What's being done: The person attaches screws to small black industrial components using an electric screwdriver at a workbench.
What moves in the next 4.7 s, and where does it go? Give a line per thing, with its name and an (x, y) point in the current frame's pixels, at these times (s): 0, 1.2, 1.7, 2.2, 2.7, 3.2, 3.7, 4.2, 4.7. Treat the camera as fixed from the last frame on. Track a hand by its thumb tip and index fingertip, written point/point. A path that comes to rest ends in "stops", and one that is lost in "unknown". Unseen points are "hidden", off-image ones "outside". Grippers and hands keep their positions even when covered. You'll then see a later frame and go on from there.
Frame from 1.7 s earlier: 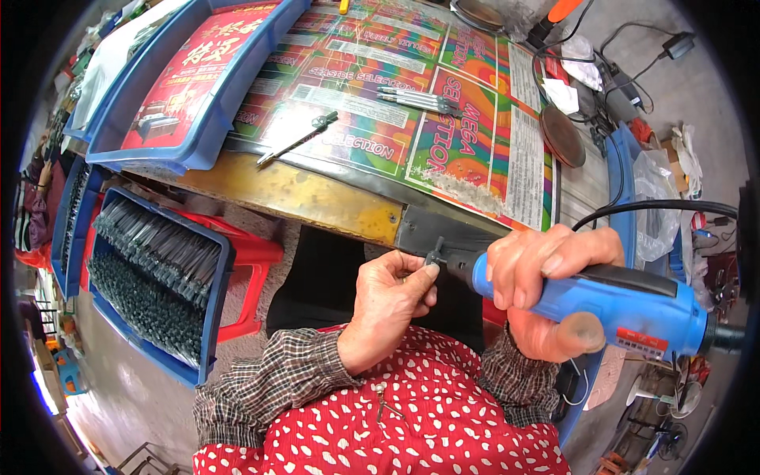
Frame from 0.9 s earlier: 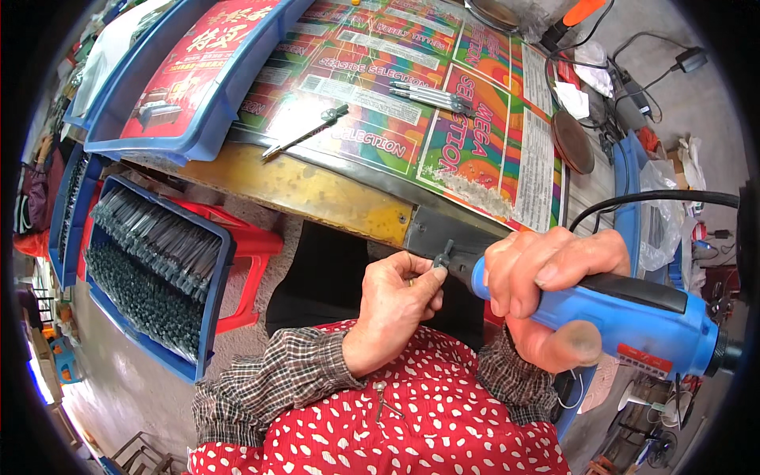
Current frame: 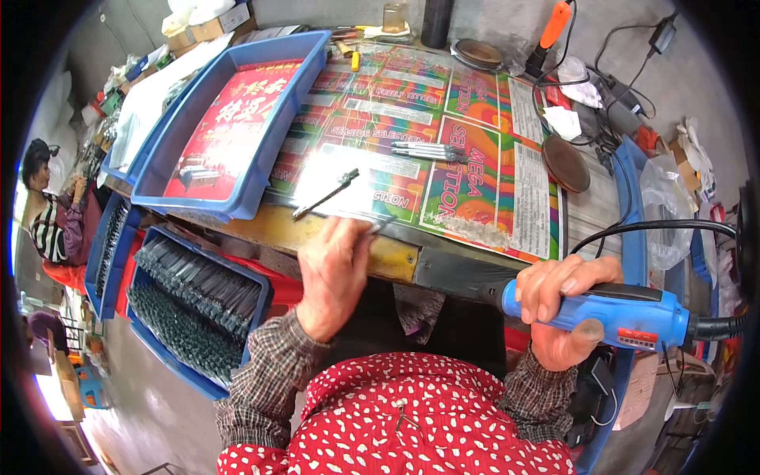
blue electric screwdriver: (600, 309) (616, 291) (610, 271) (589, 240) (592, 245) (600, 264) (598, 263) (602, 266) (584, 241)
slim metal component with black head: (373, 229) (339, 192) stops
slim metal component with black head: (430, 154) (451, 165) (461, 179) (446, 183) (458, 233) (464, 253) stops
left hand: (366, 237)/(364, 229) (436, 169)/(436, 161) (452, 183)/(453, 168) (446, 196)/(444, 179) (447, 243)/(454, 226) (446, 263)/(455, 256) (444, 263)/(459, 250) (443, 268)/(462, 245) (440, 272)/(462, 247)
right hand: (585, 350)/(579, 282) (597, 310)/(590, 266) (594, 272)/(590, 240) (575, 228)/(577, 210) (601, 242)/(589, 217) (641, 279)/(605, 234) (639, 282)/(603, 233) (643, 282)/(607, 237) (595, 235)/(581, 210)

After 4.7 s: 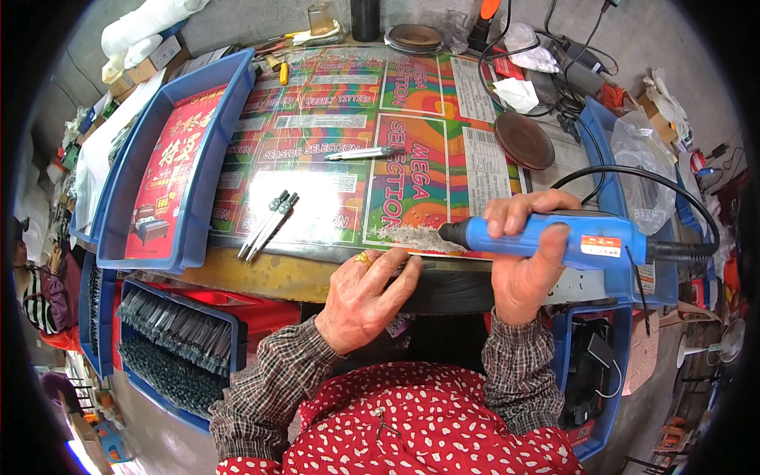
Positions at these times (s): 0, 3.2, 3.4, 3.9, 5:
blue electric screwdriver: (549, 239) (570, 269) stops
right hand: (561, 234)/(543, 201) (616, 280)/(574, 232) (617, 284)/(575, 232) (622, 285)/(579, 235) (624, 287)/(579, 236)

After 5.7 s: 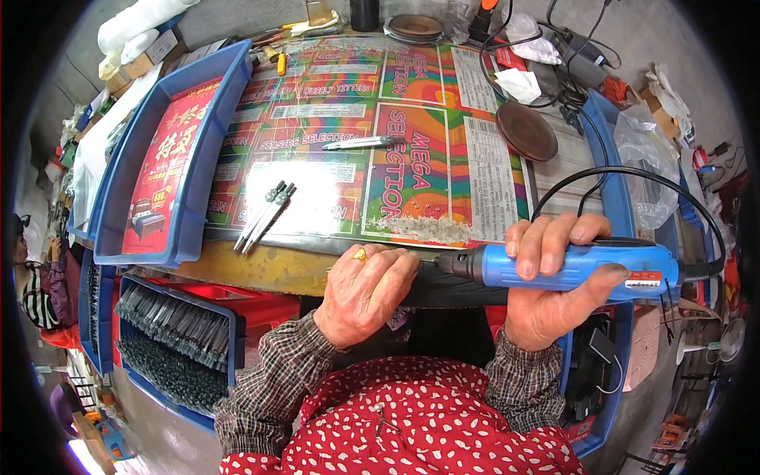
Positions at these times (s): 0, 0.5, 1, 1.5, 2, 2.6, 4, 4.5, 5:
blue electric screwdriver: (572, 266) (574, 264) (575, 265) (580, 270) (586, 296) (560, 334) (526, 348) (525, 339) (516, 365)
slim metal component with black head: (417, 261) (416, 257) (416, 256) (416, 257) (383, 276) (384, 308) (405, 298) stops
left hand: (404, 272)/(414, 256) (402, 270)/(413, 250) (403, 267)/(413, 254) (398, 268)/(411, 249) (386, 284)/(385, 267) (385, 320)/(389, 308) (409, 307)/(412, 310) stops
right hand: (632, 285)/(581, 230) (632, 281)/(583, 229) (630, 279)/(583, 230) (636, 285)/(590, 234) (635, 338)/(598, 257) (586, 389)/(567, 291) (553, 418)/(516, 317) (503, 412)/(482, 308) (513, 439)/(480, 328)

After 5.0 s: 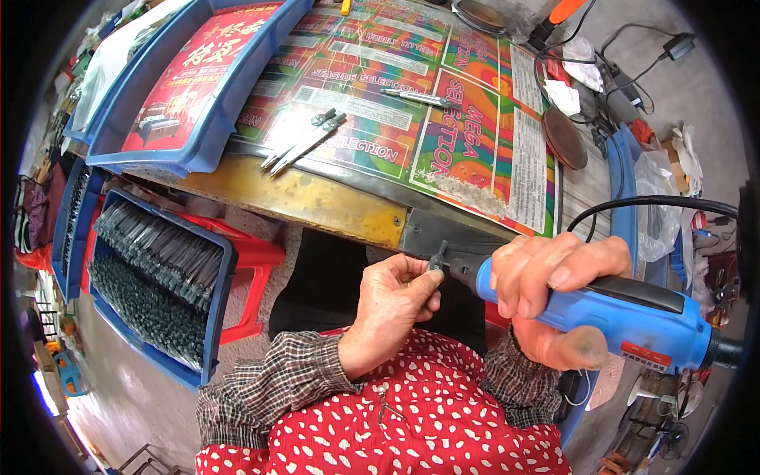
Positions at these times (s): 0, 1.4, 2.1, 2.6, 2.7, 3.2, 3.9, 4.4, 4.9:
blue electric screwdriver: (601, 312) (597, 297) (626, 295) (625, 277) (626, 274) (625, 267) (601, 219) (599, 211) (614, 239)
slim metal component with black head: (438, 259) (439, 259) (360, 176) (324, 146) stops
slim metal component with black head: (422, 97) (422, 97) (422, 97) (422, 97) (422, 97) (443, 120) (447, 130) (444, 169) (462, 214)
left hand: (438, 270)/(437, 275) (440, 269)/(438, 277) (342, 188)/(348, 171) (367, 120)/(378, 110) (393, 110)/(404, 100) (425, 119)/(430, 112) (445, 144)/(444, 132) (444, 177)/(443, 167) (447, 229)/(463, 217)
right hand: (593, 386)/(567, 278) (590, 378)/(558, 258) (595, 340)/(598, 256) (603, 294)/(600, 239) (607, 288)/(601, 235) (612, 277)/(602, 231) (590, 202)/(591, 185) (590, 187)/(597, 178) (643, 254)/(613, 209)

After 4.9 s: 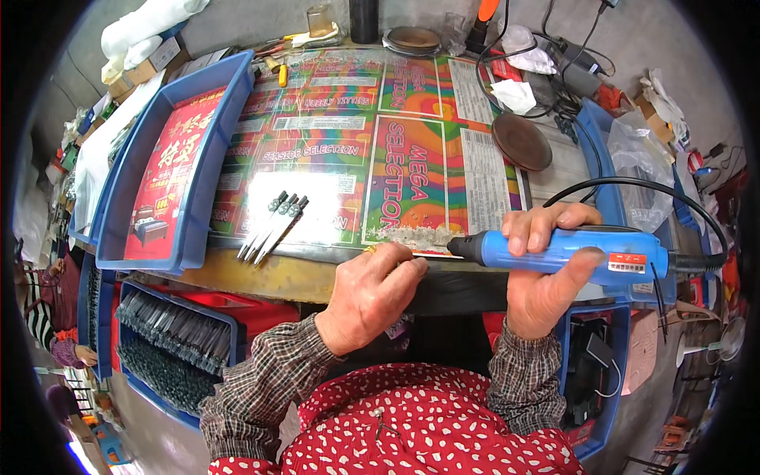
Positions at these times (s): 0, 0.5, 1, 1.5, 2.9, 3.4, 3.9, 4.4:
blue electric screwdriver: (566, 253) (569, 269) (572, 275) (574, 281) stops
right hand: (600, 264)/(565, 217) (623, 302)/(572, 233) (620, 311)/(573, 240) (616, 321)/(572, 246) (621, 310)/(576, 242) stops

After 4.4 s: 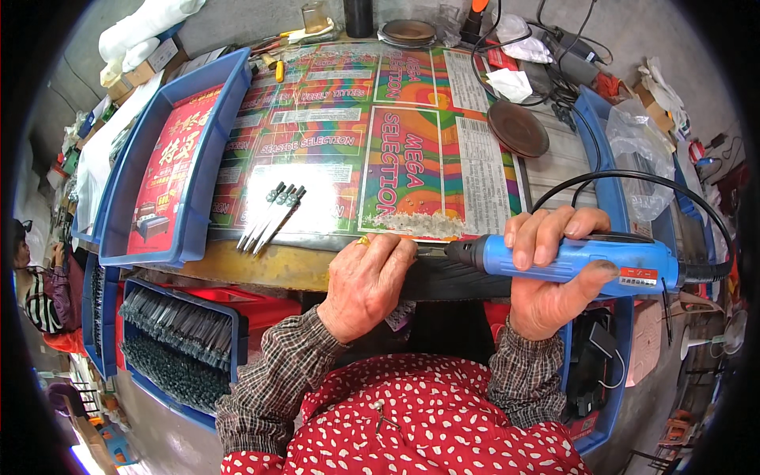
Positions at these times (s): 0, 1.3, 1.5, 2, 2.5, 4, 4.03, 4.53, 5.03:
blue electric screwdriver: (572, 261) (580, 272) (581, 274) (574, 288) (555, 313) (520, 332) (519, 331) (508, 326) (498, 331)
slim metal component with black head: (416, 252) (409, 260) (403, 264) (391, 283) (385, 301) (403, 290) stops
left hand: (398, 262)/(411, 243) (398, 267)/(405, 251) (398, 269)/(402, 254) (387, 296)/(391, 281) (384, 311)/(389, 301) (404, 299)/(405, 302) stops
right hand: (617, 289)/(573, 225) (621, 301)/(581, 234) (621, 306)/(581, 237) (609, 330)/(577, 251) (575, 363)/(558, 273) (548, 405)/(508, 304) (547, 405)/(507, 303) (518, 402)/(500, 297) (510, 420)/(459, 305)

